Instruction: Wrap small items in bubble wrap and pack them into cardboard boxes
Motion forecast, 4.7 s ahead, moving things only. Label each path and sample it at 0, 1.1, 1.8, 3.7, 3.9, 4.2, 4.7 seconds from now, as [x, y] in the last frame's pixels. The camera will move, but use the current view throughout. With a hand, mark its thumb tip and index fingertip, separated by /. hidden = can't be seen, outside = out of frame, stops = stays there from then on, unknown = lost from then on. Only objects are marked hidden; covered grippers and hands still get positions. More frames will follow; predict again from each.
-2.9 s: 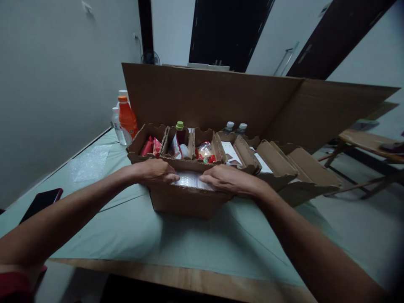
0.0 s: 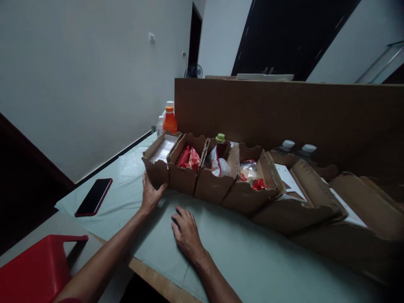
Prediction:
left hand: [164, 183]/[147, 168] [166, 242]/[167, 225] [164, 248]/[166, 231] outside outside outside outside
right hand: [175, 224]/[169, 219] [216, 270]/[219, 253] outside unknown

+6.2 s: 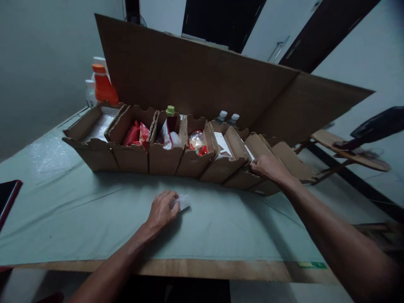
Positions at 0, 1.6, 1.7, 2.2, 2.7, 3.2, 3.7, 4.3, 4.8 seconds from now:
folded bubble wrap strip: [182, 203] [189, 216] [190, 216] [185, 219] stops
small bubble wrap piece: [223, 154] [227, 153] [241, 138] [182, 191] [183, 191] [179, 188] [180, 186] [180, 189] [182, 186]
small bubble wrap piece: [175, 139] [175, 139] [175, 139] [175, 139] [175, 139] [175, 139] [177, 136] [180, 203] hidden
left hand: [176, 203]/[178, 201] [189, 218]/[190, 206] [191, 217]/[189, 195] [188, 206]/[189, 202] [188, 202]/[187, 201] [186, 209]/[186, 192] [186, 206]/[189, 199] [181, 205]/[177, 186] [185, 198]/[185, 196]
right hand: [251, 160]/[254, 168] [233, 152]/[237, 160] [261, 140]/[257, 150] [208, 179]/[203, 181] unknown

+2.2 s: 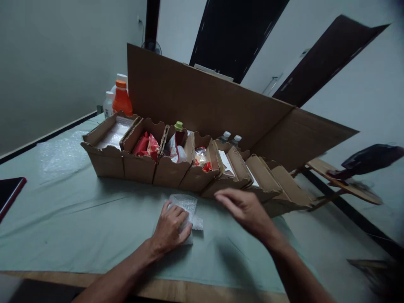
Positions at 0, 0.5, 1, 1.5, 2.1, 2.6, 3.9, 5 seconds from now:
large bubble wrap sheet: [116, 135] [116, 135] [116, 135] [116, 135] [116, 135] [116, 135] [116, 135] [233, 193]
folded bubble wrap strip: [186, 236] [185, 237] [186, 236] [187, 236] [186, 237] [186, 238] hidden [178, 237]
small bubble wrap piece: [181, 154] [181, 154] [181, 154] [182, 151] [182, 218] hidden hidden hidden
left hand: [190, 222]/[191, 218] [191, 218]/[188, 216] [190, 225]/[190, 207] [188, 221]/[190, 214] [185, 220]/[183, 201] [187, 214]/[187, 211] [194, 220]/[189, 211] [178, 215]/[183, 201]

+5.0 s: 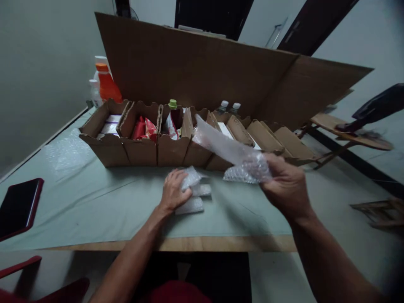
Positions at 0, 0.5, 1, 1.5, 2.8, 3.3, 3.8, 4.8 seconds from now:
large bubble wrap sheet: [235, 156] [199, 189] [134, 182] [74, 163] [68, 145] [73, 145] [76, 142] [79, 148]
folded bubble wrap strip: [190, 205] [189, 207] [135, 205] [87, 185] [75, 177] stops
small bubble wrap piece: [191, 178] [180, 181] hidden hidden hidden hidden hidden hidden
left hand: [187, 188]/[189, 175] [180, 205]/[175, 179] [125, 210]/[115, 184] [80, 174]/[54, 162] [43, 160]/[39, 143] [55, 158]/[53, 146] [78, 144]/[72, 145] [70, 135]/[65, 133]
right hand: [252, 164]/[246, 161] [210, 209]/[206, 184] [155, 198]/[137, 176] [100, 173]/[89, 155] [110, 184]/[102, 177] [112, 183]/[104, 174] [113, 182]/[106, 176] [113, 181]/[106, 178]

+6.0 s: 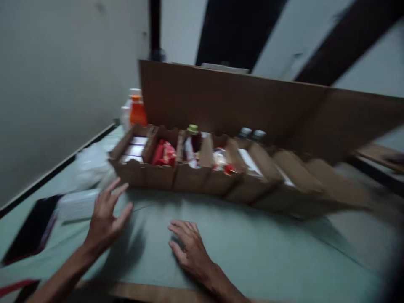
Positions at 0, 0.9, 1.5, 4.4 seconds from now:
cardboard box of red snack packets: [328, 187] [358, 225] [380, 299] [266, 210]
folded bubble wrap strip: [78, 205] [78, 205] [78, 205] [116, 218]
left hand: [131, 201]/[131, 181] [214, 242]/[213, 230] [215, 243]/[213, 227] [108, 213]/[119, 207]
right hand: [174, 243]/[167, 231] [363, 238]/[338, 229] [381, 257]/[345, 237] [187, 283]/[189, 249]

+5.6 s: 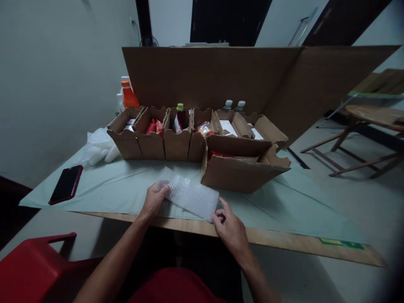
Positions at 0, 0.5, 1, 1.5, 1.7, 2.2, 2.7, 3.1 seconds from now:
folded bubble wrap strip: [189, 194] [179, 195] [187, 207] [185, 198] [182, 199] [184, 194] [183, 192] [185, 190]
left hand: [169, 185]/[170, 183] [170, 190]/[173, 190] [177, 164]/[179, 165] [155, 216]/[169, 205] [156, 239]/[176, 213] [171, 208]/[169, 187] [170, 203]/[170, 185] [170, 219]/[177, 204]
right hand: [217, 210]/[217, 196] [190, 196]/[188, 191] [216, 255]/[208, 246] [214, 239]/[197, 227] [199, 234]/[185, 229] [196, 208]/[194, 208] [188, 217]/[182, 215] [189, 214]/[184, 212]

